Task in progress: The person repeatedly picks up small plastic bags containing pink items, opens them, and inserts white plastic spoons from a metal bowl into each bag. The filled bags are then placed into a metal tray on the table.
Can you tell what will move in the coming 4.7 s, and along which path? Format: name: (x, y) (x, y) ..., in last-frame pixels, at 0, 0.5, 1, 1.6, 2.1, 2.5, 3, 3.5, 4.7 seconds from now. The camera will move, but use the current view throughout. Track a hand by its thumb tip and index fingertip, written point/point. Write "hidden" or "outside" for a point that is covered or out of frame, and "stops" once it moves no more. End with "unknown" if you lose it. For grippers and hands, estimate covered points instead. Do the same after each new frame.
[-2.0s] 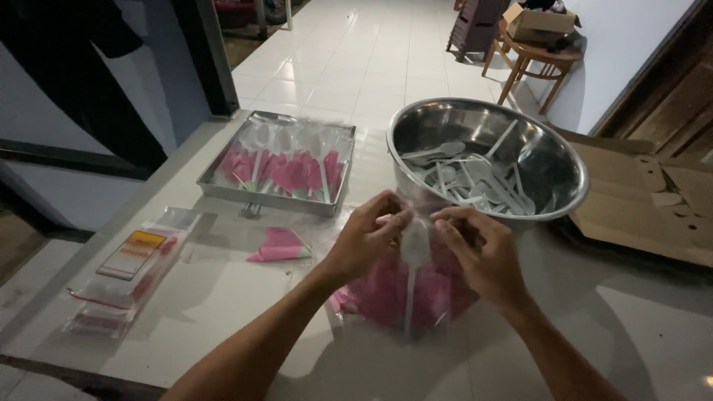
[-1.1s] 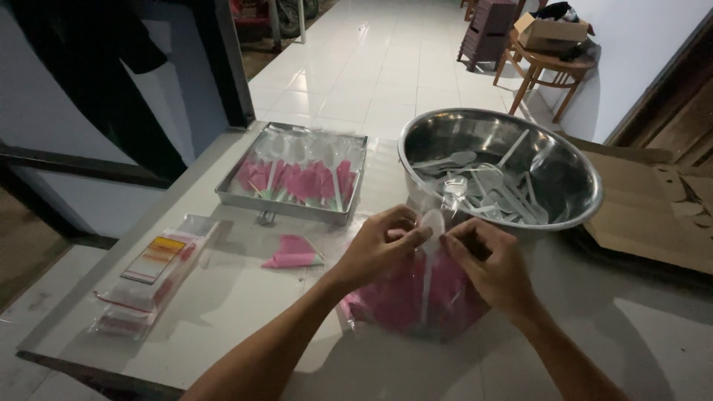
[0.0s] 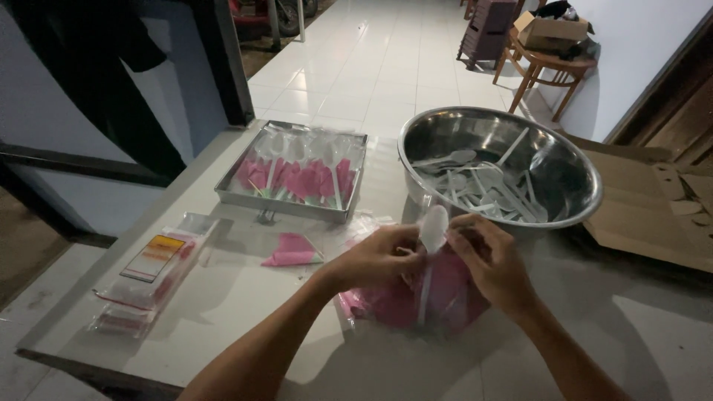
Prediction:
clear bag with pink item and spoon: (435, 262) (425, 274) (426, 289) (425, 289) (421, 285) (428, 268) (294, 156) (269, 166) (270, 167)
left hand: (428, 253)/(431, 257) (429, 230)/(427, 220) (420, 225)/(431, 215) (430, 234)/(433, 226) (427, 235)/(428, 228) (431, 274)/(431, 235) (311, 149)/(283, 130) (296, 176)/(285, 172) (321, 161)/(329, 170)
right hand: (450, 233)/(446, 231) (453, 226)/(444, 235) (457, 231)/(446, 219) (444, 241)/(444, 221) (455, 235)/(448, 244) (473, 222)/(468, 223) (454, 232)/(454, 202) (459, 228)/(442, 224) (432, 256)/(436, 249)

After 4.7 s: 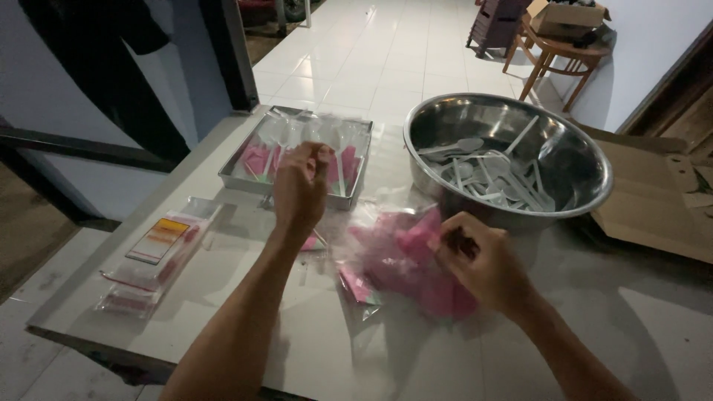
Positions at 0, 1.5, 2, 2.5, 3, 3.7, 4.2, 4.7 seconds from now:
clear bag with pink item: (414, 236) (391, 284) (404, 272) (406, 235) (416, 223) (420, 224) (422, 216) (404, 195)
left hand: (323, 149)/(331, 159) (434, 264)/(423, 258) (430, 254)/(424, 250) (416, 243)/(415, 220) (408, 230)/(428, 196) (403, 221)/(428, 195) (397, 216)/(423, 191) (400, 207)/(410, 172)
right hand: (436, 248)/(439, 241) (432, 255)/(434, 250) (453, 240)/(451, 231) (457, 229)/(445, 231) (452, 232)/(438, 208) (464, 231)/(451, 220) (482, 222)/(468, 237) (541, 196)/(538, 198)

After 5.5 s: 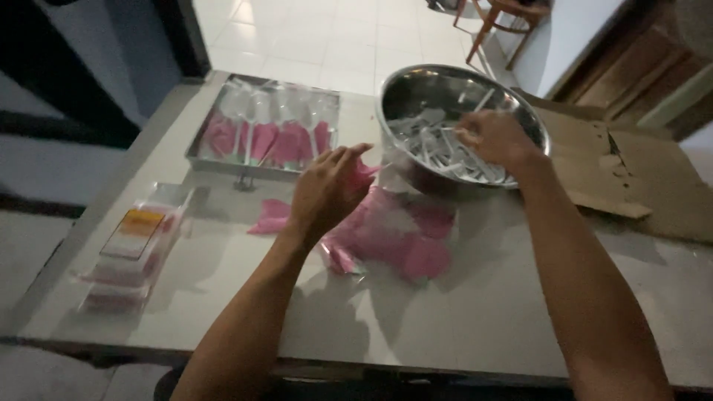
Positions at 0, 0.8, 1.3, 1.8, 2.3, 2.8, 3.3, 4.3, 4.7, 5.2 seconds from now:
clear bag with pink item: (368, 174) (376, 172) (381, 162) (380, 167) (383, 173) (386, 176) (387, 180) (383, 179) (391, 180) (406, 189)
white plastic spoon: hidden (452, 116) (570, 73) (523, 97) (498, 123) (498, 151) (508, 142) (413, 174) (414, 175) (407, 176)
left hand: (371, 183)/(370, 151) (376, 187)/(373, 152) (382, 181)/(378, 144) (387, 186)/(383, 153) (395, 191)/(390, 157) (395, 193)/(393, 163) (395, 195)/(394, 163) (393, 199)/(398, 164) (407, 209)/(407, 166) (407, 197)/(403, 182)
right hand: (457, 134)/(461, 130) (488, 121)/(487, 114) (535, 118)/(534, 115) (525, 124)/(525, 107) (500, 139)/(497, 140) (501, 138)/(517, 102) (542, 136)/(560, 119) (450, 160)/(448, 159) (438, 172)/(440, 157) (426, 184)/(439, 155)

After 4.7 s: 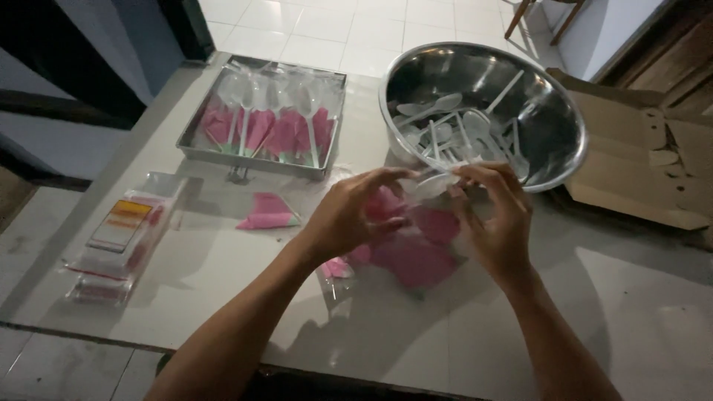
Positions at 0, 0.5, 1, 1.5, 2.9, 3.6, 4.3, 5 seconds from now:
clear bag with pink item: (392, 200) (406, 215) (402, 228) (402, 246) (255, 110) (245, 120) stops
white plastic spoon: (421, 189) (413, 190) (404, 214) (403, 233) (263, 88) hidden hidden hidden
clear bag with pink item: hidden hidden hidden hidden hidden (410, 236) (385, 229) (382, 231)
left hand: (408, 227)/(415, 178) (410, 216)/(407, 196) (409, 196)/(407, 188) (402, 191)/(404, 190) (262, 112)/(240, 95) (272, 131)/(262, 121) (380, 178)/(387, 170) (380, 183)/(375, 188)
right hand: (449, 189)/(455, 173) (434, 204)/(454, 169) (426, 207)/(419, 212) (432, 200)/(424, 210) (428, 200)/(413, 199) (398, 255)/(401, 229) (399, 219)/(402, 226) (487, 158)/(482, 159)

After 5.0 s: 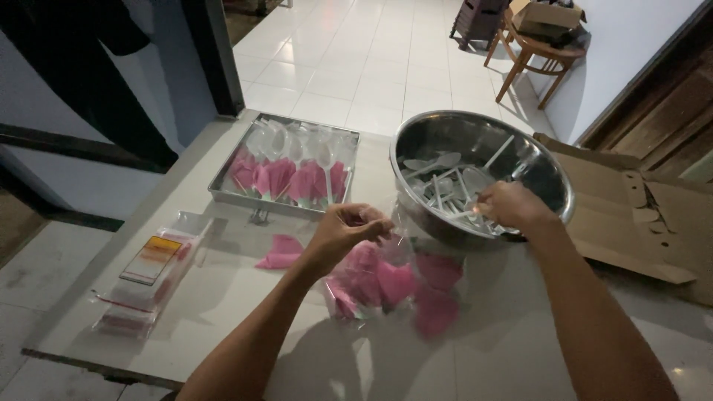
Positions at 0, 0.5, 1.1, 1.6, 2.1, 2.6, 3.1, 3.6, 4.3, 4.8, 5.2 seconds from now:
clear bag with pink item: (390, 267) (380, 266) (372, 264) (362, 270) (363, 276) (365, 280) (369, 277) (375, 275) (372, 277) (379, 268) (378, 258)
white plastic spoon: hidden hidden (505, 192) (494, 186) (450, 218) (451, 234) (420, 211) (398, 235) (390, 247) (382, 239) (376, 233)
left hand: (390, 225)/(384, 229) (386, 222)/(388, 223) (385, 221)/(383, 222) (389, 235)/(385, 234) (398, 255)/(394, 248) (401, 263)/(397, 255) (398, 244)/(392, 246) (401, 242)/(398, 241) (401, 237)/(401, 233) (392, 226)/(392, 222) (381, 220)/(382, 217)
right hand: (481, 208)/(477, 208) (476, 214)/(472, 206) (492, 169)/(497, 169) (481, 194)/(467, 180) (482, 224)/(456, 215) (468, 246)/(441, 201) (447, 181)/(449, 170) (405, 209)/(401, 194) (408, 219)/(405, 174) (435, 184)/(429, 165) (484, 221)/(484, 230)

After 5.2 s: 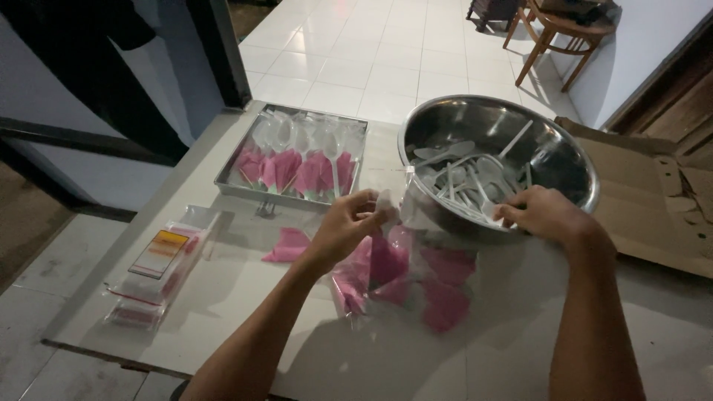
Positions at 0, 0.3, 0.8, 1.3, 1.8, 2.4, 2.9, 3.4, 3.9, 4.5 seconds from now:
clear bag with pink item: (387, 251) (386, 252) (388, 249) (351, 228) (363, 230) (363, 233) (363, 233) (365, 236) stops
white plastic spoon: (384, 225) (384, 224) (385, 221) (349, 205) (365, 211) (369, 210) (368, 210) (371, 211) (371, 212) (374, 219)
left hand: (390, 212)/(392, 208) (390, 209)/(391, 206) (387, 207)/(392, 190) (348, 195)/(370, 157) (369, 196)/(366, 181) (370, 200)/(370, 184) (371, 200)/(371, 185) (372, 201)/(373, 186) stops
right hand: (499, 211)/(500, 220) (484, 186)/(481, 177) (484, 196)/(471, 175) (473, 200)/(477, 181) (498, 195)/(495, 183) (495, 195)/(493, 193) (498, 193)/(494, 196) (481, 189)/(480, 181) (465, 200)/(459, 192) (463, 205)/(468, 199)

